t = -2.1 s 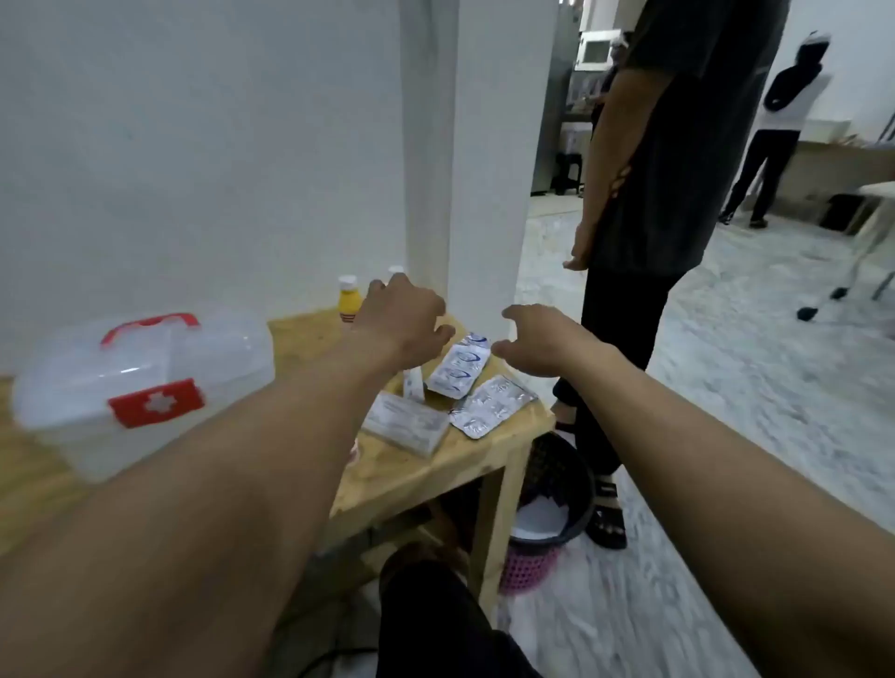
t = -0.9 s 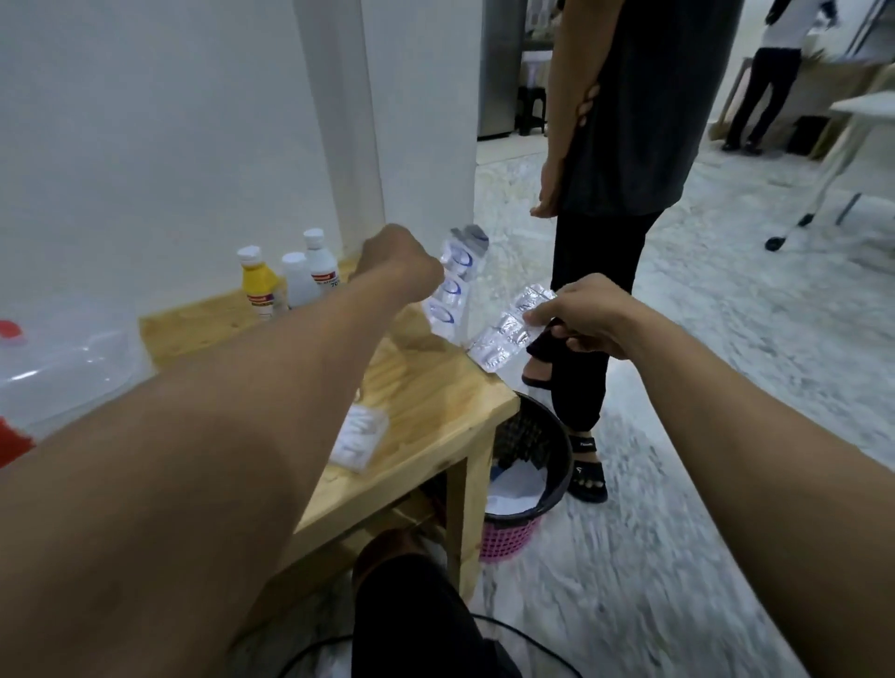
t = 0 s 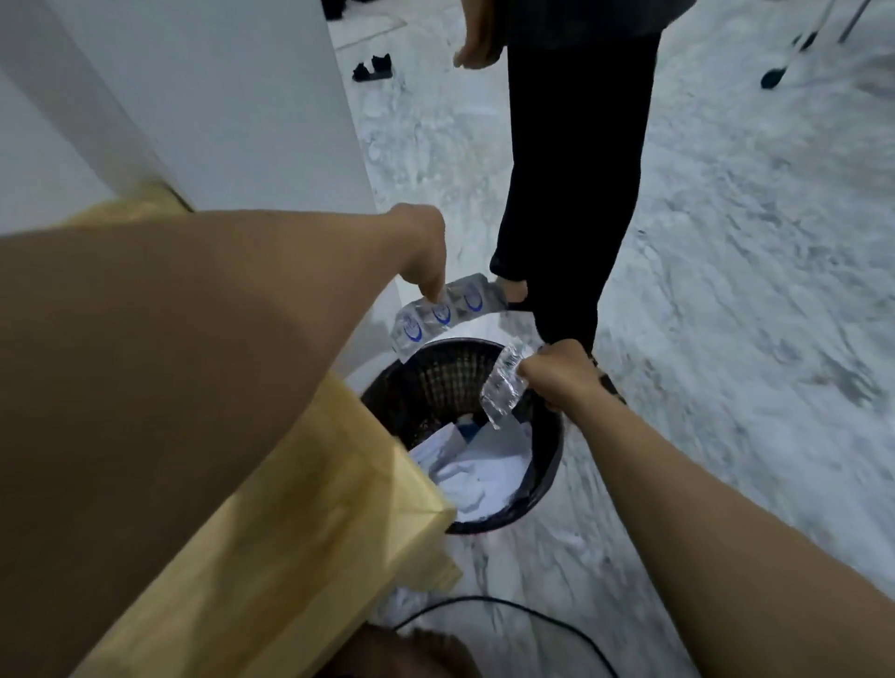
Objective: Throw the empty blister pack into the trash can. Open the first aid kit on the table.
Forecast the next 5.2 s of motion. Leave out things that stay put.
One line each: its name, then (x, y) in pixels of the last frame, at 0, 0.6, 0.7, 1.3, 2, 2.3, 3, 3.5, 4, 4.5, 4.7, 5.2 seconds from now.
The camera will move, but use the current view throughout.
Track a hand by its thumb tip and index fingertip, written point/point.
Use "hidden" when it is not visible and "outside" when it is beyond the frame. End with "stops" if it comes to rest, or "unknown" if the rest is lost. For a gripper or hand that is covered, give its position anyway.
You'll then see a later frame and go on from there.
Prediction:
blister pack with blue print: (445, 313) (445, 368) (447, 402) hidden hidden hidden hidden hidden hidden hidden hidden hidden
silver foil blister pack: (506, 382) (505, 419) (503, 434) (469, 461) (469, 461) hidden hidden hidden hidden hidden hidden hidden
left hand: (444, 298)/(428, 278) (437, 336)/(429, 322) (437, 330)/(427, 313) (397, 220)/(387, 189) unknown
right hand: (532, 371)/(546, 371) (522, 400)/(533, 400) (525, 401)/(534, 398) (499, 272)/(518, 280) unknown

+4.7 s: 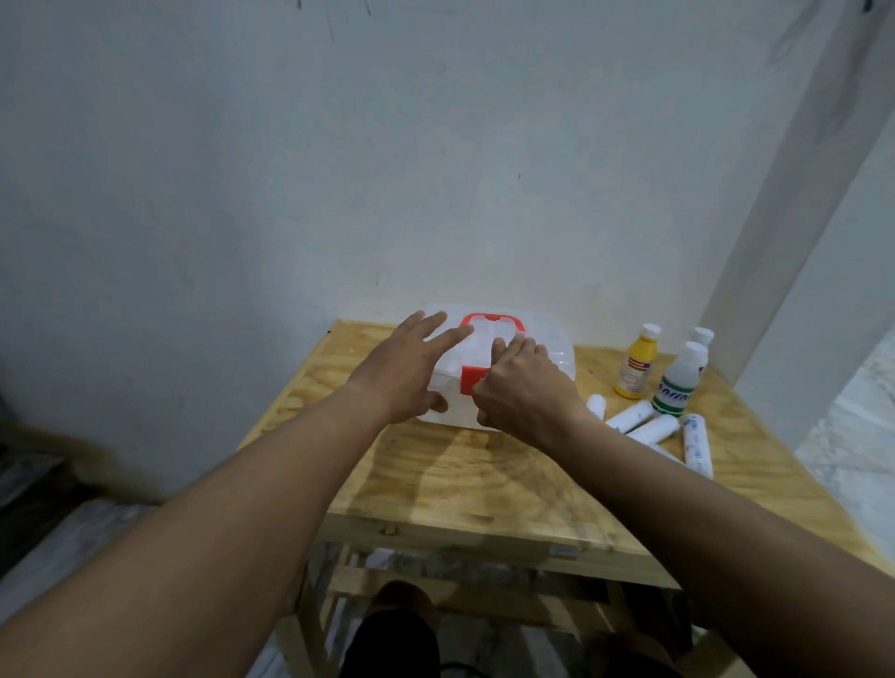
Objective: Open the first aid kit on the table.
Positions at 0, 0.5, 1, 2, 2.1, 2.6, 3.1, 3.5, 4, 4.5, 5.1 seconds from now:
left hand: (446, 403)/(467, 317) (452, 403)/(466, 315) (469, 399)/(467, 314) (499, 379)/(467, 340) (495, 375)/(451, 368) (490, 372)/(489, 386) (495, 377)/(493, 387) (493, 385)/(490, 386) (414, 340)/(413, 351) (429, 328)/(421, 351) (390, 304)/(399, 289)
right hand: (515, 420)/(532, 379) (521, 392)/(537, 384) (499, 362)/(505, 334) (519, 349)/(513, 334) (521, 349)/(515, 332) (515, 339)/(512, 329) (514, 342)/(510, 331) (513, 343)/(512, 332) (527, 343)/(526, 309) (529, 362)/(560, 319) (558, 292)/(582, 288)

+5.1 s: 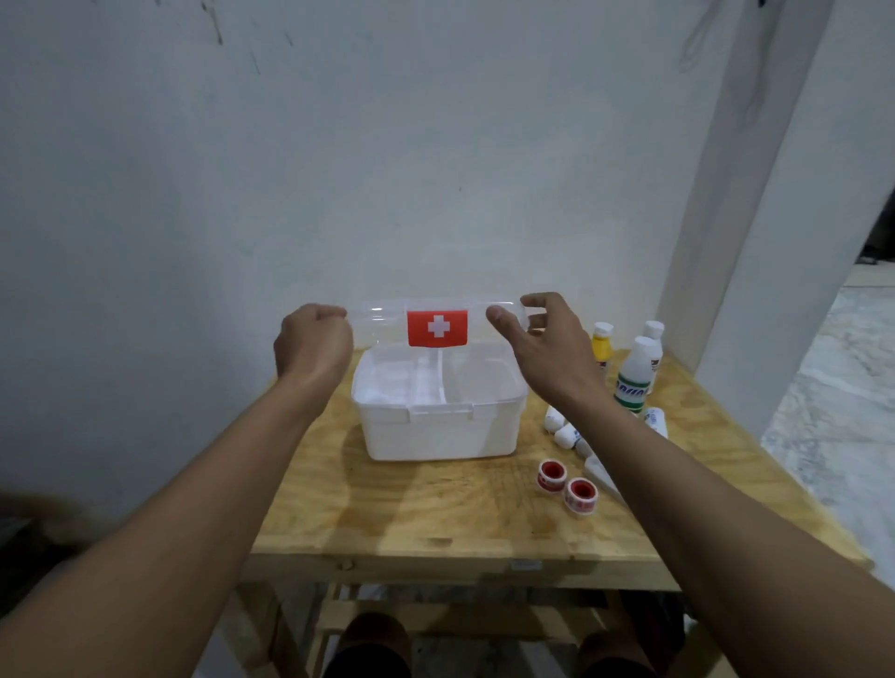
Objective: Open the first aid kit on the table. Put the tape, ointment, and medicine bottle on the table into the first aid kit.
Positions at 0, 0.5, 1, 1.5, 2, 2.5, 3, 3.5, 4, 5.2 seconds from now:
translucent first aid kit box: (441, 398) (431, 392) (426, 409) (420, 429) (425, 426) (416, 419) stops
clear flat plastic packet: (604, 474) (604, 474) (604, 474) (604, 474) (604, 474) (604, 474) (604, 474) (604, 474) (604, 474) (614, 396)
left hand: (331, 331)/(342, 314) (351, 284)/(353, 288) (367, 333)/(362, 304) (364, 361)/(356, 351) (347, 370)/(360, 368) (339, 366)/(351, 358) (337, 366)/(350, 357) (358, 351)/(355, 343) (466, 444)/(446, 403) (442, 452)/(423, 401)
right hand: (494, 303)/(523, 296) (502, 281)/(518, 286) (501, 362)/(509, 315) (509, 372)/(504, 375) (503, 377)/(495, 375) (494, 378)/(478, 379) (488, 377)/(477, 381) (498, 366)/(501, 354) (594, 409)/(578, 386) (620, 419)/(632, 372)

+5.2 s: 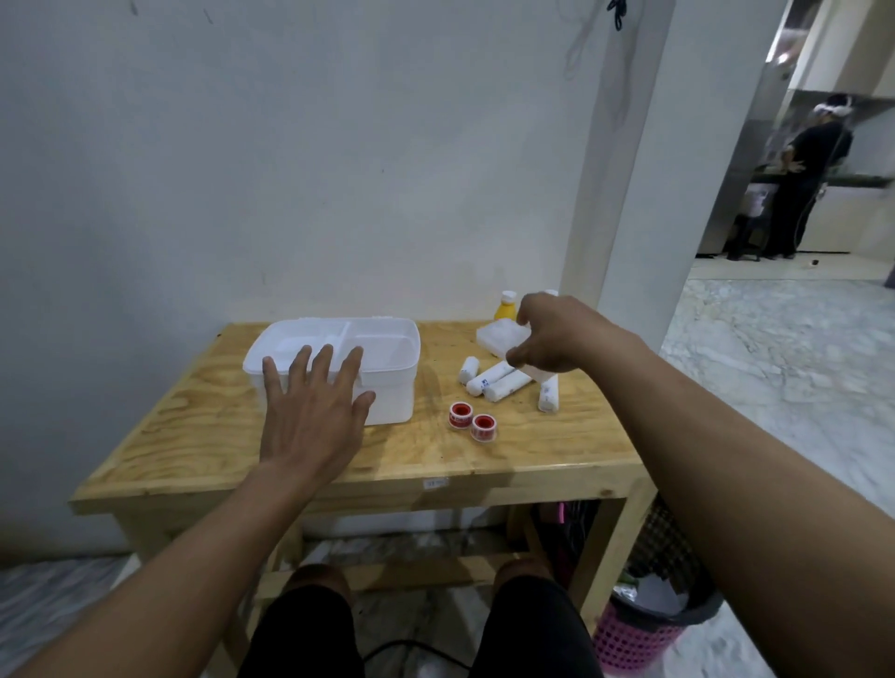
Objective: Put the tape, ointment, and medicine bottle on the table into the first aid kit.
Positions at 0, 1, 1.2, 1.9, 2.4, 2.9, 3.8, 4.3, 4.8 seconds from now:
clear flat plastic packet: (512, 345) (400, 349) (397, 361) hidden hidden hidden hidden hidden hidden
left hand: (363, 393)/(347, 352) (311, 355)/(301, 340) (308, 352)/(301, 332) (342, 373)/(321, 339) (346, 386)/(320, 342) (346, 386)/(322, 345) (344, 385)/(323, 349) (343, 384)/(323, 350) (366, 366)/(340, 335)
right hand: (508, 355)/(521, 320) (358, 343)/(388, 330) (352, 351)/(380, 333) (363, 378)/(382, 361) (350, 378)/(377, 363) (349, 380)/(374, 364) (361, 379)/(377, 372) (351, 380)/(357, 374) (396, 312)/(395, 322)

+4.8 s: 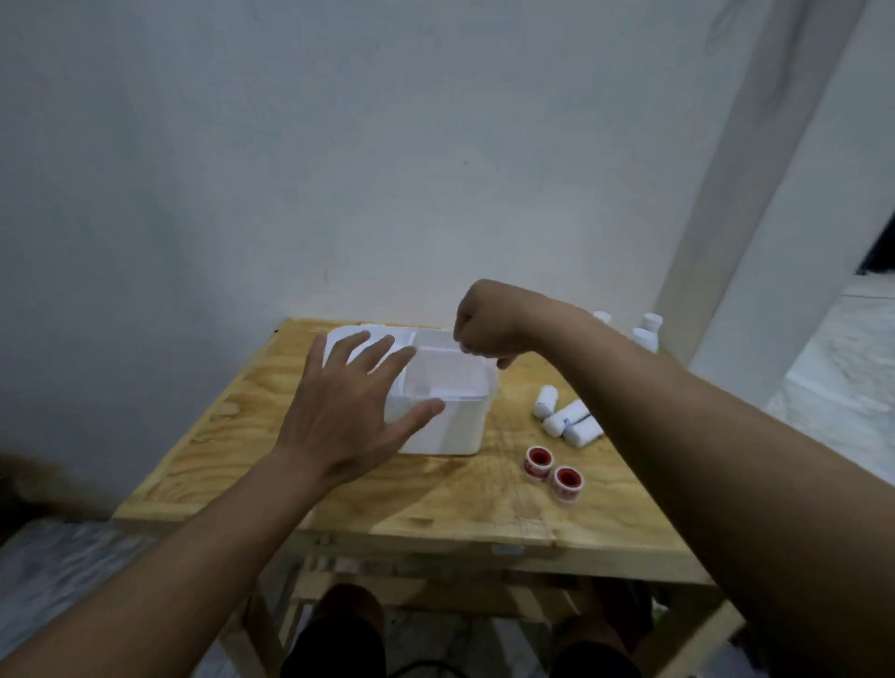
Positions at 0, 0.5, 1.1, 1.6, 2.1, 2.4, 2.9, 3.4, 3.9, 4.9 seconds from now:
red and white tape roll: (537, 463) (537, 463) (539, 463) (506, 377) (357, 343) (324, 356) (322, 371) (326, 374) stops
red and white tape roll: (566, 484) (566, 484) (577, 480) (579, 388) (433, 343) (381, 348) (352, 363) (352, 372) stops
left hand: (434, 402)/(405, 357) (541, 441)/(546, 409) (547, 457)/(534, 445) (523, 378)/(510, 363) (375, 334)/(370, 316) (338, 351)/(331, 334) (332, 377)/(325, 352) (330, 384)/(330, 363) (333, 376)/(331, 356) (574, 379)/(563, 370)
right hand: (472, 335)/(468, 344) (595, 401)/(579, 401) (568, 487)/(583, 478) (569, 400)/(586, 400) (422, 352)/(438, 351) (368, 354)/(383, 349) (350, 372)/(353, 356) (345, 372)/(359, 366) (392, 345)/(388, 349) (621, 379)/(607, 382)

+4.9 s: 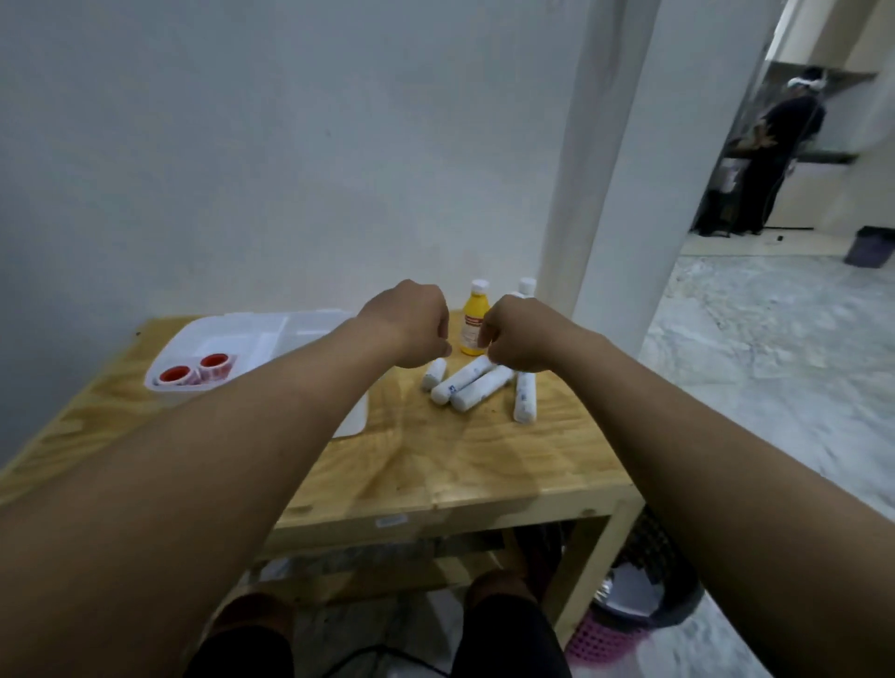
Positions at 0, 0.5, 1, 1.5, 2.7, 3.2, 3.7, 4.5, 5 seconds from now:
short white gauze roll: (434, 373) (434, 377) (443, 352) (381, 278) (192, 342) (210, 339) stops
long white gauze roll: (481, 389) (473, 394) (471, 392) (440, 311) (251, 358) stops
long white gauze roll: (461, 379) (461, 379) (461, 379) (461, 379) (461, 379) (461, 379) (461, 379) (483, 379) (480, 335)
long white gauze roll: (524, 397) (524, 397) (524, 397) (524, 397) (524, 397) (524, 397) (524, 397) (567, 405) (566, 368)
left hand: (450, 346)/(441, 339) (447, 372)/(432, 353) (444, 355)/(430, 338) (383, 292)/(367, 281) (218, 337)/(190, 327) (242, 298)/(208, 305) (439, 311)/(418, 280) (480, 373)/(470, 382) (480, 336)/(465, 333)
right hand: (494, 341)/(485, 345) (498, 385)/(479, 369) (492, 381)/(478, 374) (451, 325)/(448, 313) (252, 341)/(270, 345) (286, 309)/(302, 314) (471, 317)/(489, 300) (554, 400)/(546, 381) (531, 346)/(549, 329)

